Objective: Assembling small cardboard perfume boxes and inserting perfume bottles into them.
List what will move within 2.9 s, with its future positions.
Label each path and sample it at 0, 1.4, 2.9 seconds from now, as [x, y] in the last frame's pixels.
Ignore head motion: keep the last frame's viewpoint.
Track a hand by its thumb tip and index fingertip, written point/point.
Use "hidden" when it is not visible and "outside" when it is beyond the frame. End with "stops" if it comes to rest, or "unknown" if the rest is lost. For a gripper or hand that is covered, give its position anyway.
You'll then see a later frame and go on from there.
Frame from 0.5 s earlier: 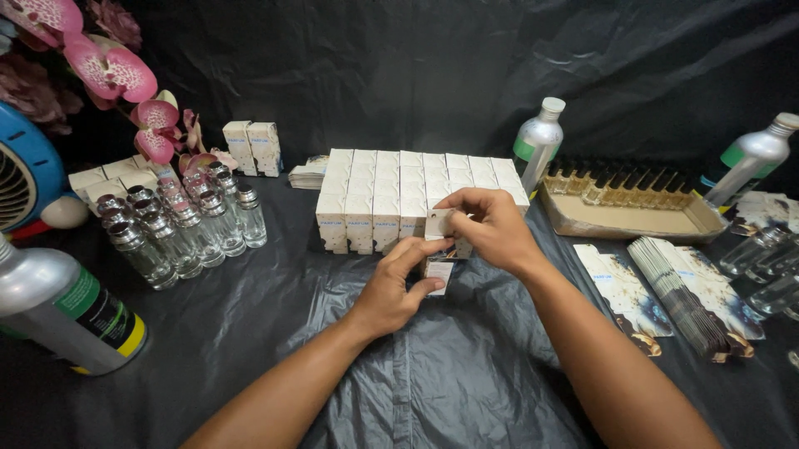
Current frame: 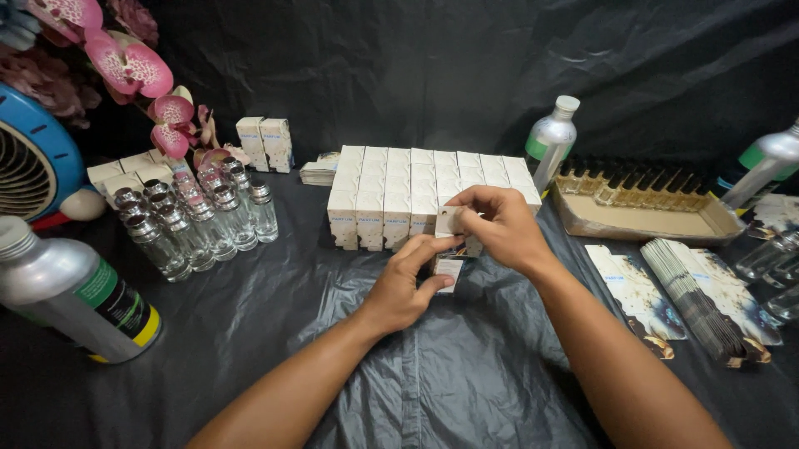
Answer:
small white cardboard perfume box: [447, 259] [446, 263] [461, 270]
right hand: [455, 214]/[446, 206] [455, 229]/[449, 219] [475, 278]/[468, 249]

